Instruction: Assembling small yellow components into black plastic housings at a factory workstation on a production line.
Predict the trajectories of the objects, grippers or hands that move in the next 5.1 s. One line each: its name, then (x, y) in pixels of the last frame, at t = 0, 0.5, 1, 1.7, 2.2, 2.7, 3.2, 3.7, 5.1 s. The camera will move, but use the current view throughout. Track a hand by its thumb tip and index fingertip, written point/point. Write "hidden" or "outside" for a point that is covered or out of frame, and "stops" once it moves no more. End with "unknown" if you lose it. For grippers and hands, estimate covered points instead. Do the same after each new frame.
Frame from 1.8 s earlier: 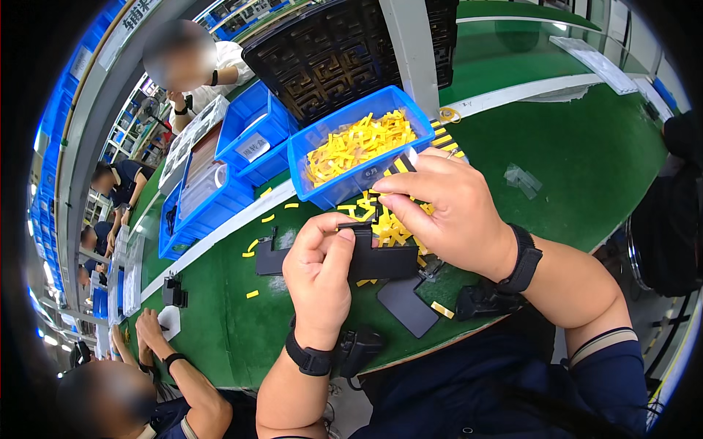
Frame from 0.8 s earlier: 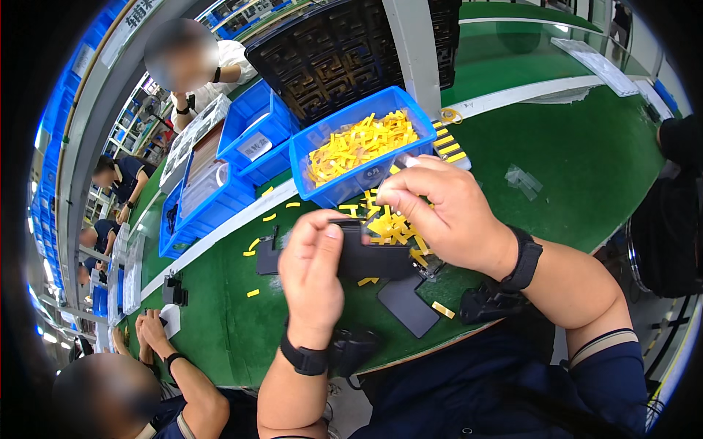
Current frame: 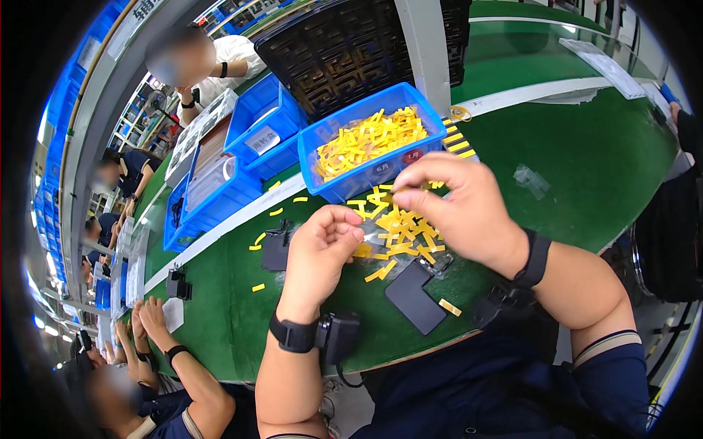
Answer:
black L-shaped housing: (414, 299) (423, 293) (406, 261) (404, 264) (395, 259) (393, 256) (396, 252) (390, 243) (278, 249)
sheet of yellow-and-black adhesive strips: (402, 188) (404, 192) (402, 201) (398, 210) (386, 209) (403, 207) (385, 229) (391, 203) hidden
left hand: (362, 233)/(358, 223) (436, 311)/(418, 254) (388, 235)/(382, 217) (389, 237)/(387, 221) (374, 231)/(371, 215) (372, 229)/(371, 211) (385, 236)/(369, 203) (374, 231)/(365, 208) (251, 219)/(253, 218)
right hand: (402, 195)/(404, 192) (404, 200)/(404, 190) (400, 213)/(396, 194) (399, 214)/(399, 208) (399, 221)/(397, 205) (404, 211)/(403, 206) (392, 234)/(391, 224) (403, 210)/(406, 204) (405, 199)/(384, 174)

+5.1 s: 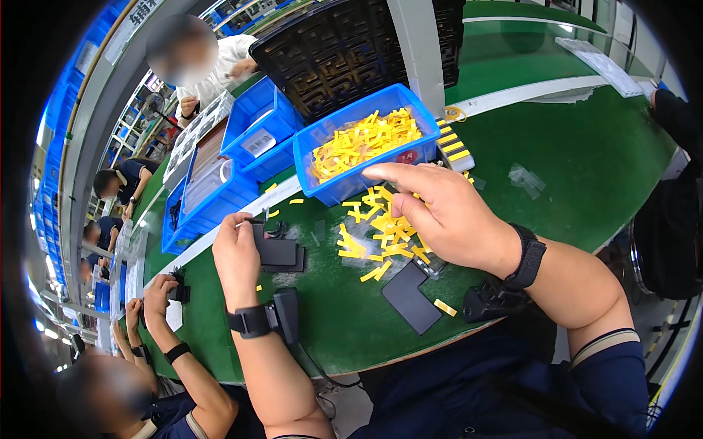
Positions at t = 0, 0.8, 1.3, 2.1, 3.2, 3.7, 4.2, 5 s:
black L-shaped housing: (411, 299) (411, 299) (421, 296) (402, 262) (381, 252) (388, 247) (382, 249) (384, 253)
sheet of yellow-and-black adhesive strips: hidden (387, 189) (384, 196) (387, 208) hidden hidden hidden hidden
left hand: (248, 221)/(250, 220) (354, 242)/(344, 227) (424, 293)/(402, 257) (387, 240)/(382, 221) (362, 228)/(359, 206) (363, 228)/(360, 201) (374, 233)/(358, 210) (352, 220)/(359, 210)
right hand: (398, 200)/(377, 175) (399, 194)/(397, 185) (398, 200)/(394, 190) (397, 214)/(389, 202) (391, 224)/(389, 223) (399, 201)/(401, 195) (392, 225)/(397, 223) (392, 195)/(385, 190)

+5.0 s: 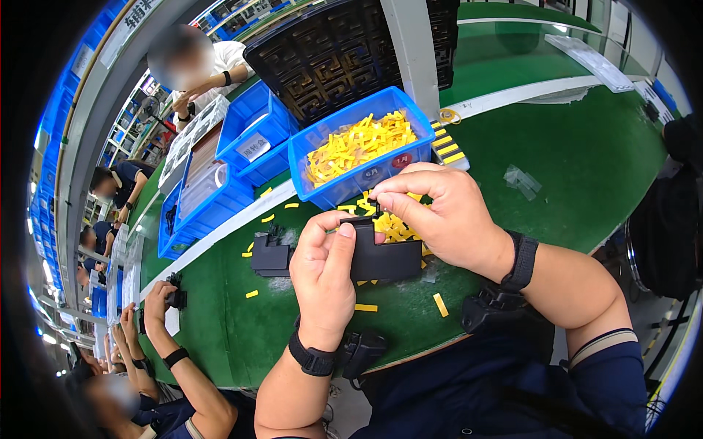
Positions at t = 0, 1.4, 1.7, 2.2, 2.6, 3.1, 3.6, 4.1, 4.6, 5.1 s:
black L-shaped housing: (379, 258) (269, 256) stops
stack of black housings: hidden hidden (653, 109) (653, 109) (647, 106) (629, 109) (552, 267) (399, 304) (410, 304) (403, 302)
left hand: (346, 225)/(353, 215) (332, 241)/(331, 227) (305, 234)/(306, 230) unknown
right hand: (386, 199)/(379, 195) (401, 193)/(388, 163) (539, 101)/(536, 94) (640, 113)/(642, 112) (642, 108)/(653, 111) (636, 129)/(632, 108) (551, 296)/(540, 263) (423, 329)/(411, 285) (423, 243)/(409, 237) (446, 142)/(459, 138)

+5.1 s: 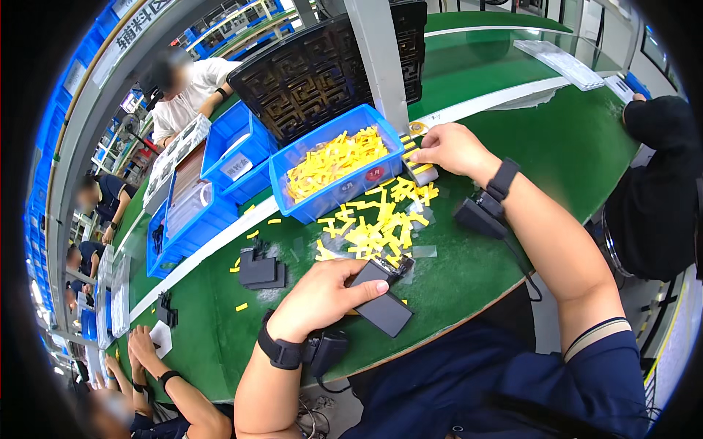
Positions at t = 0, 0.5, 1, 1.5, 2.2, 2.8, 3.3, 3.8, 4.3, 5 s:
black L-shaped housing: hidden (374, 294) (374, 294) (382, 292) (373, 269) (369, 272) (363, 265) (357, 257) (356, 254) (346, 262)
sheet of yellow-and-black adhesive strips: (415, 158) (347, 165) (370, 167) (382, 187) (375, 220) (368, 228) (363, 255) (362, 229) (362, 212) (364, 175)
left hand: (386, 286)/(374, 279) (336, 231)/(329, 212) (327, 243)/(324, 238) (397, 307)/(364, 243) (353, 250)/(346, 232) (352, 250)/(347, 231) (341, 243)/(337, 230) (338, 244)/(330, 223) (333, 241)/(330, 220) (317, 235)/(323, 228)
right hand: (416, 153)/(429, 149) (349, 173)/(361, 182) (362, 178)/(364, 185) (362, 203)/(359, 189) (367, 223)/(360, 216) (362, 229)/(360, 219) (371, 232)/(363, 222) (360, 233)/(359, 227) (365, 218)/(363, 210) (376, 202)/(363, 162)

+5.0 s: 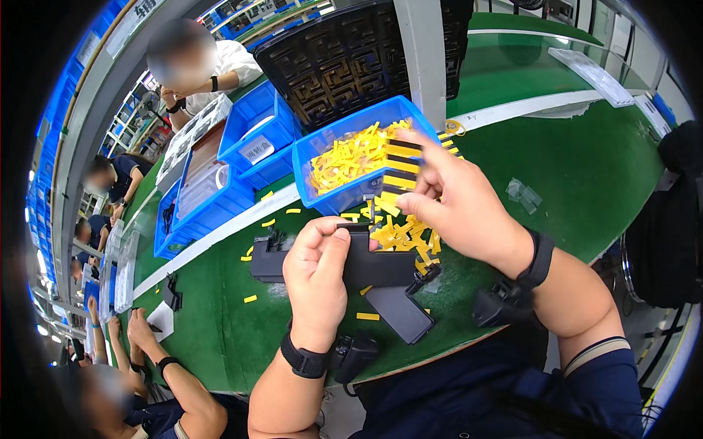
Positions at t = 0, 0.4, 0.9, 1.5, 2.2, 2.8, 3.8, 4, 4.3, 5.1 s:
black L-shaped housing: (373, 264) (384, 263) (385, 264) (328, 263) (272, 260) stops
black L-shaped housing: (398, 308) (398, 308) (398, 308) (398, 308) (398, 308) (399, 272) (392, 268) (393, 269) (381, 261) (387, 256)
sheet of yellow-and-black adhesive strips: (401, 170) (403, 163) (390, 173) (384, 191) (402, 192) (403, 211) (387, 211) (390, 234) (391, 252) (396, 207)
left hand: (343, 231)/(350, 223) (357, 236)/(363, 225) (355, 234)/(361, 224) (310, 226)/(296, 208) (385, 275)/(365, 236) (381, 249)/(376, 231) (370, 245)/(364, 226) (373, 247)/(369, 227) (363, 241)/(359, 219) (367, 242)/(358, 216)
right hand: (410, 201)/(400, 156) (400, 201)/(395, 193) (394, 206)/(393, 206) (390, 216)/(388, 153) (398, 196)/(395, 183) (393, 220)/(387, 209) (394, 230)/(392, 213) (405, 222)/(400, 216) (393, 241)/(394, 236) (393, 226)/(392, 209)

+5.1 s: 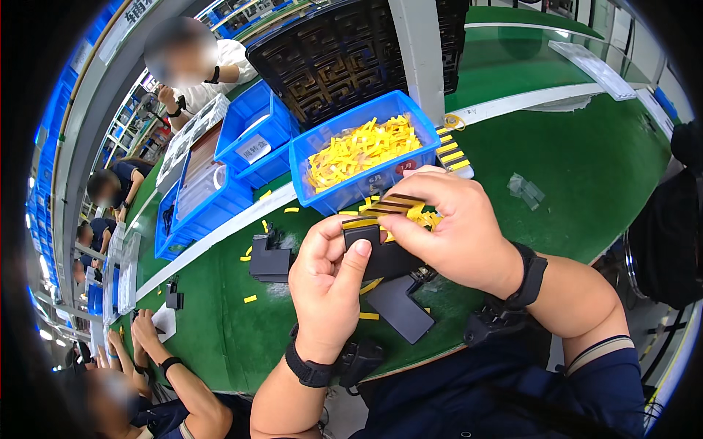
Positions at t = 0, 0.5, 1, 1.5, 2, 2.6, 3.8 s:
black L-shaped housing: (383, 257) (371, 268) (384, 263) (382, 267) (271, 262) stops
black L-shaped housing: (399, 306) (399, 306) (399, 306) (399, 306) (399, 306) (399, 306) (398, 271)
sheet of yellow-and-black adhesive strips: (393, 205) (403, 168) (398, 170) (387, 177) (388, 178) (397, 184) (397, 214)
left hand: (364, 242)/(355, 215) (338, 235)/(345, 224) (353, 238)/(358, 225) (347, 235)/(356, 225) (246, 227)/(236, 218) (349, 250)/(339, 234) (374, 245)/(379, 230)
right hand: (391, 225)/(389, 207) (409, 185)/(397, 161) (395, 205)/(390, 196) (389, 209)/(389, 211) (392, 200)/(389, 157) (389, 199)/(377, 179) (390, 221)/(387, 211)

